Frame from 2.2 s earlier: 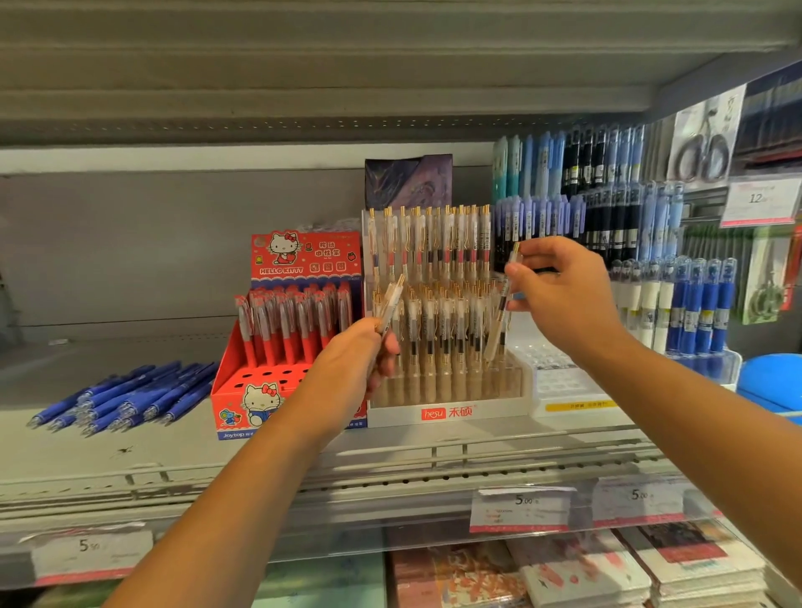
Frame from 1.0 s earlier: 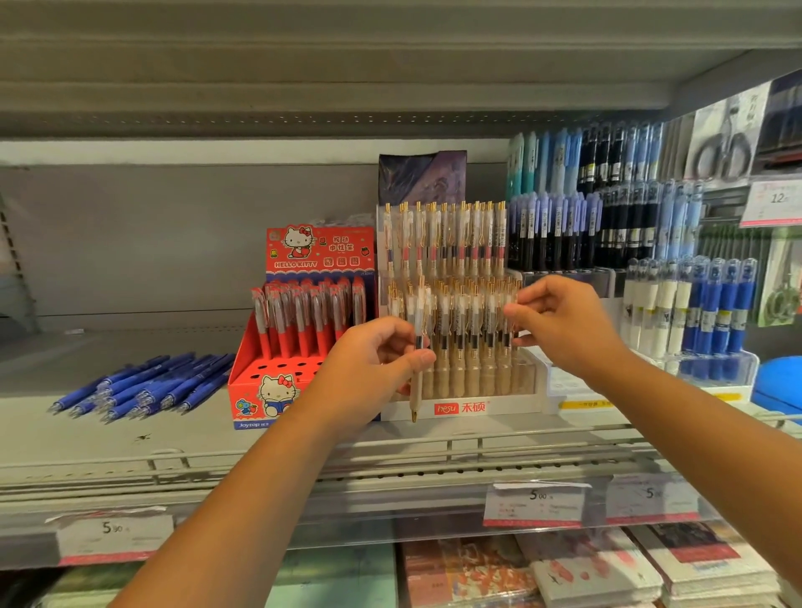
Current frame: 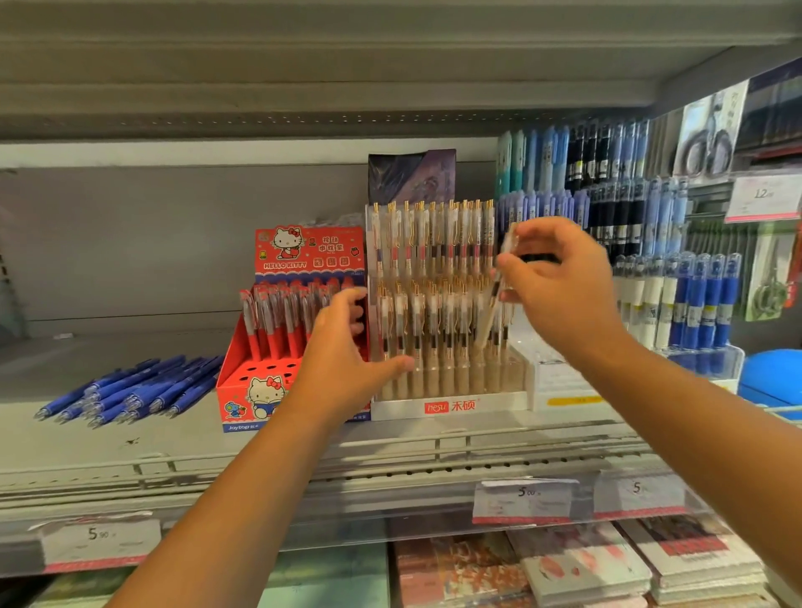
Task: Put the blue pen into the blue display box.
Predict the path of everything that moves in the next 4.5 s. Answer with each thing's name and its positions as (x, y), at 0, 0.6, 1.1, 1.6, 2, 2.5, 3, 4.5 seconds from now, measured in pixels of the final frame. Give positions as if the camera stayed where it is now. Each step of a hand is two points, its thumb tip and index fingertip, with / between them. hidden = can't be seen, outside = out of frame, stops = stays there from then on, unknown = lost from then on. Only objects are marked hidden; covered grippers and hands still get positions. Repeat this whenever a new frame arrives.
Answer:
clear pen with gold trim: (496, 288) (515, 323) (510, 327) (511, 330) (517, 325) (507, 336) (507, 332) hidden
left hand: (418, 359)/(374, 287) (405, 382)/(373, 318) (406, 380)/(375, 320) (406, 381)/(377, 322) (405, 380)/(378, 321) (407, 381)/(374, 318) (406, 381)/(375, 318) (341, 365)/(317, 321)
right hand: (503, 257)/(509, 235) (513, 292)/(520, 273) (507, 298)/(513, 274) (509, 302)/(516, 275) (518, 300)/(525, 273) (496, 322)/(495, 292) (505, 299)/(502, 277) (411, 361)/(405, 316)

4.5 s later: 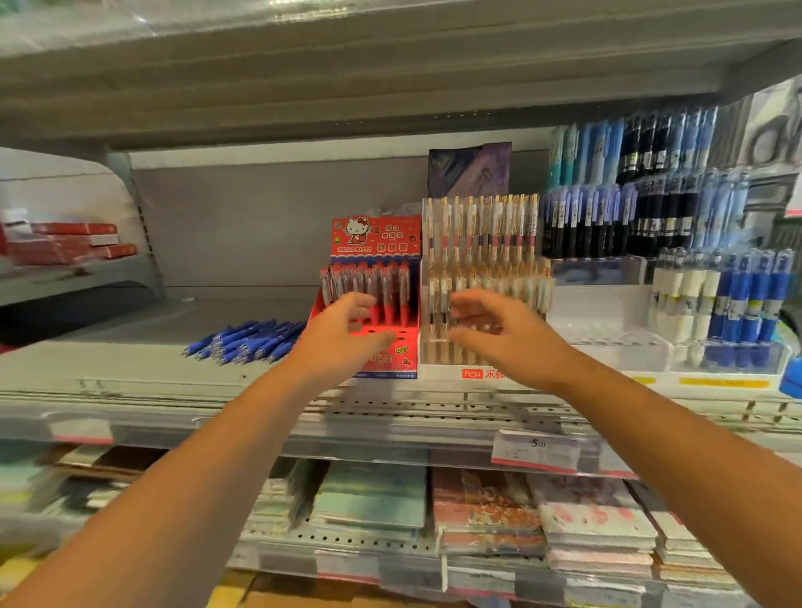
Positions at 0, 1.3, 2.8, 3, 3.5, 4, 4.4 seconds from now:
bunch of blue pens: (234, 340) (240, 343) (233, 347) (219, 342) (212, 284) (367, 332) (559, 360)
blue retractable pen: hidden hidden (248, 327) (250, 301) (232, 269) (416, 314) (702, 379)
left hand: (394, 331)/(377, 296) (235, 317)/(215, 332) (220, 338)/(250, 323) (207, 337)/(233, 328) (193, 285)/(205, 281) (338, 351)/(361, 333) (594, 399)/(619, 354)
right hand: (447, 331)/(447, 295) (245, 331)/(259, 335) (249, 317)/(251, 322) (253, 295)/(247, 311) (233, 271)/(222, 272) (407, 321)/(397, 310) (706, 391)/(662, 366)

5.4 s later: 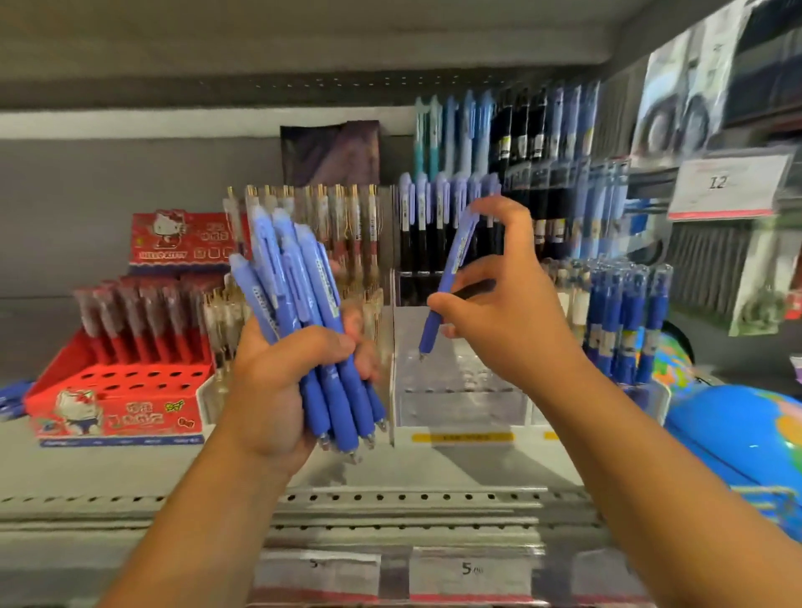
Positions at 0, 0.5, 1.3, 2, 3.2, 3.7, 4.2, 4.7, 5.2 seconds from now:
bunch of blue pens: (311, 333) (313, 328) (334, 356) (328, 350) (340, 355) (349, 355) (336, 346) stops
blue retractable pen: (449, 281) (402, 310) (377, 323) (339, 342) stops
blue retractable pen: hidden hidden hidden (427, 291) (408, 324) stops
blue retractable pen: hidden hidden hidden hidden hidden (379, 351) (450, 283) (442, 319) (441, 322)
left hand: (352, 349)/(352, 325) (356, 342)/(348, 315) (376, 357)/(371, 304) (360, 333)/(349, 302) (368, 339)/(363, 312) (374, 343)/(372, 300) (362, 332)/(359, 314) (365, 336)/(359, 318) (367, 340)/(361, 302)
right hand: (431, 296)/(465, 202) (406, 320)/(416, 249) (358, 312)/(359, 305) (430, 264)/(441, 246) (393, 270)/(393, 257) (379, 316)/(382, 289) (460, 244)/(475, 211) (437, 292)/(449, 267) (435, 296)/(462, 264)

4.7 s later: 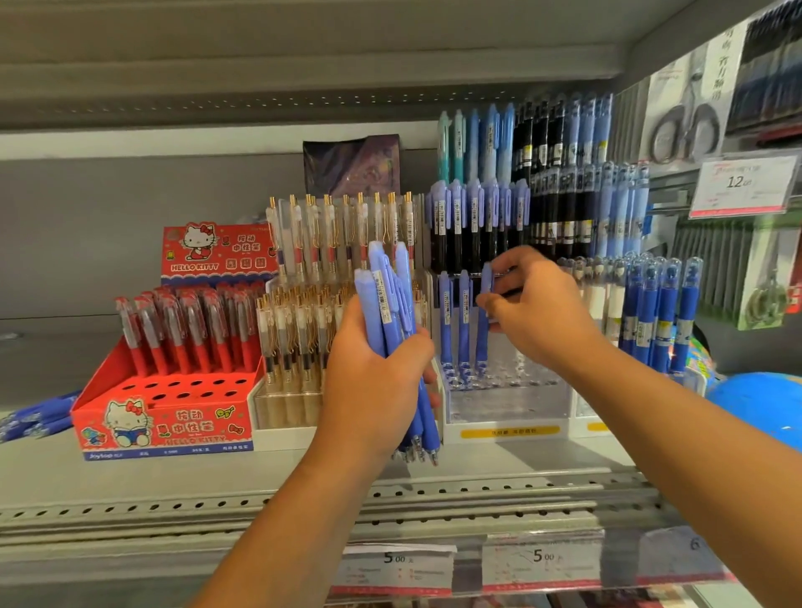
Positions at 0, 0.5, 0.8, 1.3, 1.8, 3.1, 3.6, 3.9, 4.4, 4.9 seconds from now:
bunch of blue pens: (400, 346) (401, 345) (404, 348) (404, 349) (397, 349) (418, 353) (406, 351) (407, 355) (414, 354) (418, 354)
blue retractable pen: hidden hidden hidden (436, 359) (505, 297) hidden (498, 318) stops
blue retractable pen: hidden hidden hidden hidden hidden (438, 327) (471, 329) (530, 278) (520, 299) (515, 316)
left hand: (423, 332)/(419, 314) (426, 336)/(423, 299) (429, 335)/(425, 289) (436, 331)/(430, 284) (423, 337)/(425, 310) (451, 340)/(444, 290) (433, 338)/(417, 289) (438, 335)/(412, 283) (440, 341)/(422, 292) (444, 338)/(423, 289)
right hand: (476, 292)/(487, 268) (476, 295)/(499, 264) (420, 304)/(419, 286) (434, 308)/(434, 304) (504, 243)/(521, 226) (430, 295)/(428, 279) (486, 279)/(498, 247) (529, 239)/(547, 197) (512, 267)/(521, 221) (535, 302)/(522, 253)

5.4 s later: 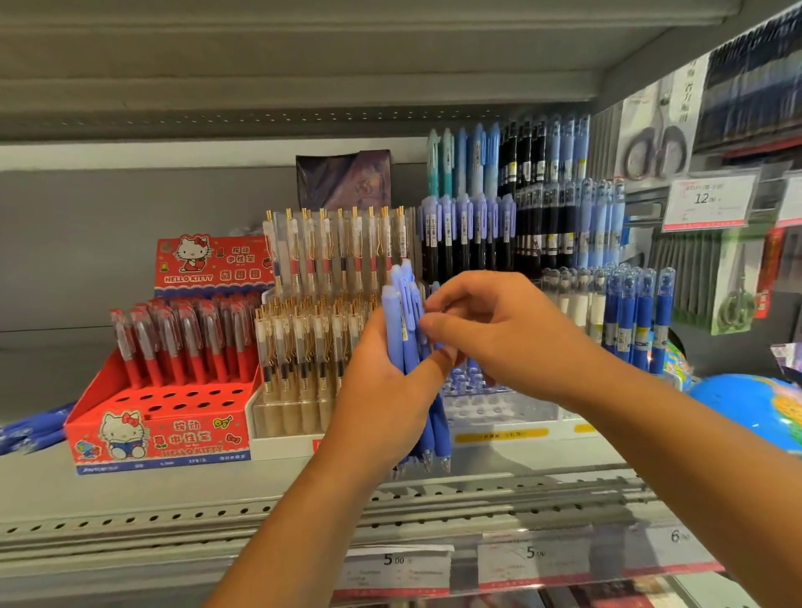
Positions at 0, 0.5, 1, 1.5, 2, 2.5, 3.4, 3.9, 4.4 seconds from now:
bunch of blue pens: (412, 360) (418, 361) (412, 358) (414, 359) (414, 357) (415, 360) (405, 353) (384, 344) (391, 341)
blue retractable pen: hidden (431, 359) (492, 300) (515, 313) (518, 323) (516, 326) hidden hidden hidden
blue retractable pen: hidden hidden hidden hidden hidden hidden (455, 333) (463, 297) (438, 331)
left hand: (446, 345)/(423, 296) (453, 348)/(436, 295) (447, 348)/(420, 301) (447, 346)/(414, 289) (447, 345)/(414, 289) (449, 343)/(428, 296) (432, 334)/(424, 299) (408, 326)/(402, 291) (415, 323)/(421, 314)
right hand: (420, 315)/(422, 318) (425, 335)/(426, 312) (508, 284)/(490, 235) (535, 285)/(509, 245) (542, 296)/(526, 272) (524, 307)/(514, 273) (464, 285)/(467, 289) (455, 258)/(479, 233) (429, 311)/(434, 281)

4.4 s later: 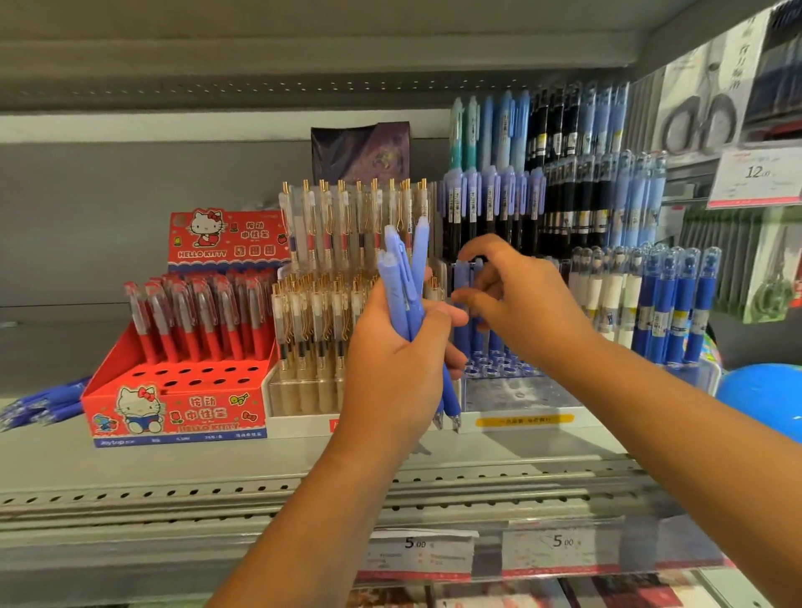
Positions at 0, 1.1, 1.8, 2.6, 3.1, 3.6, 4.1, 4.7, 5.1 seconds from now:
bunch of blue pens: (415, 320) (435, 338) (397, 319) (419, 333) (433, 337) (452, 355) (437, 343) (442, 354) (441, 355)
blue retractable pen: hidden (464, 309) (508, 268) (482, 311) stops
blue retractable pen: hidden hidden hidden hidden (449, 330) (472, 350) (519, 278) (499, 312) (501, 311)
left hand: (440, 301)/(447, 292) (469, 308)/(450, 276) (421, 287)/(422, 278) (438, 316)/(447, 293) (462, 306)/(478, 291) (470, 318)/(481, 301) (463, 313)/(471, 302) (460, 317)/(469, 289) (475, 321)/(482, 295)
right hand: (452, 290)/(458, 258) (473, 286)/(479, 261) (522, 230)/(536, 200) (473, 298)/(489, 272) (456, 278)/(435, 282) (475, 292)/(471, 305) (529, 231)/(538, 206) (495, 283)/(502, 268) (477, 272)/(476, 264)

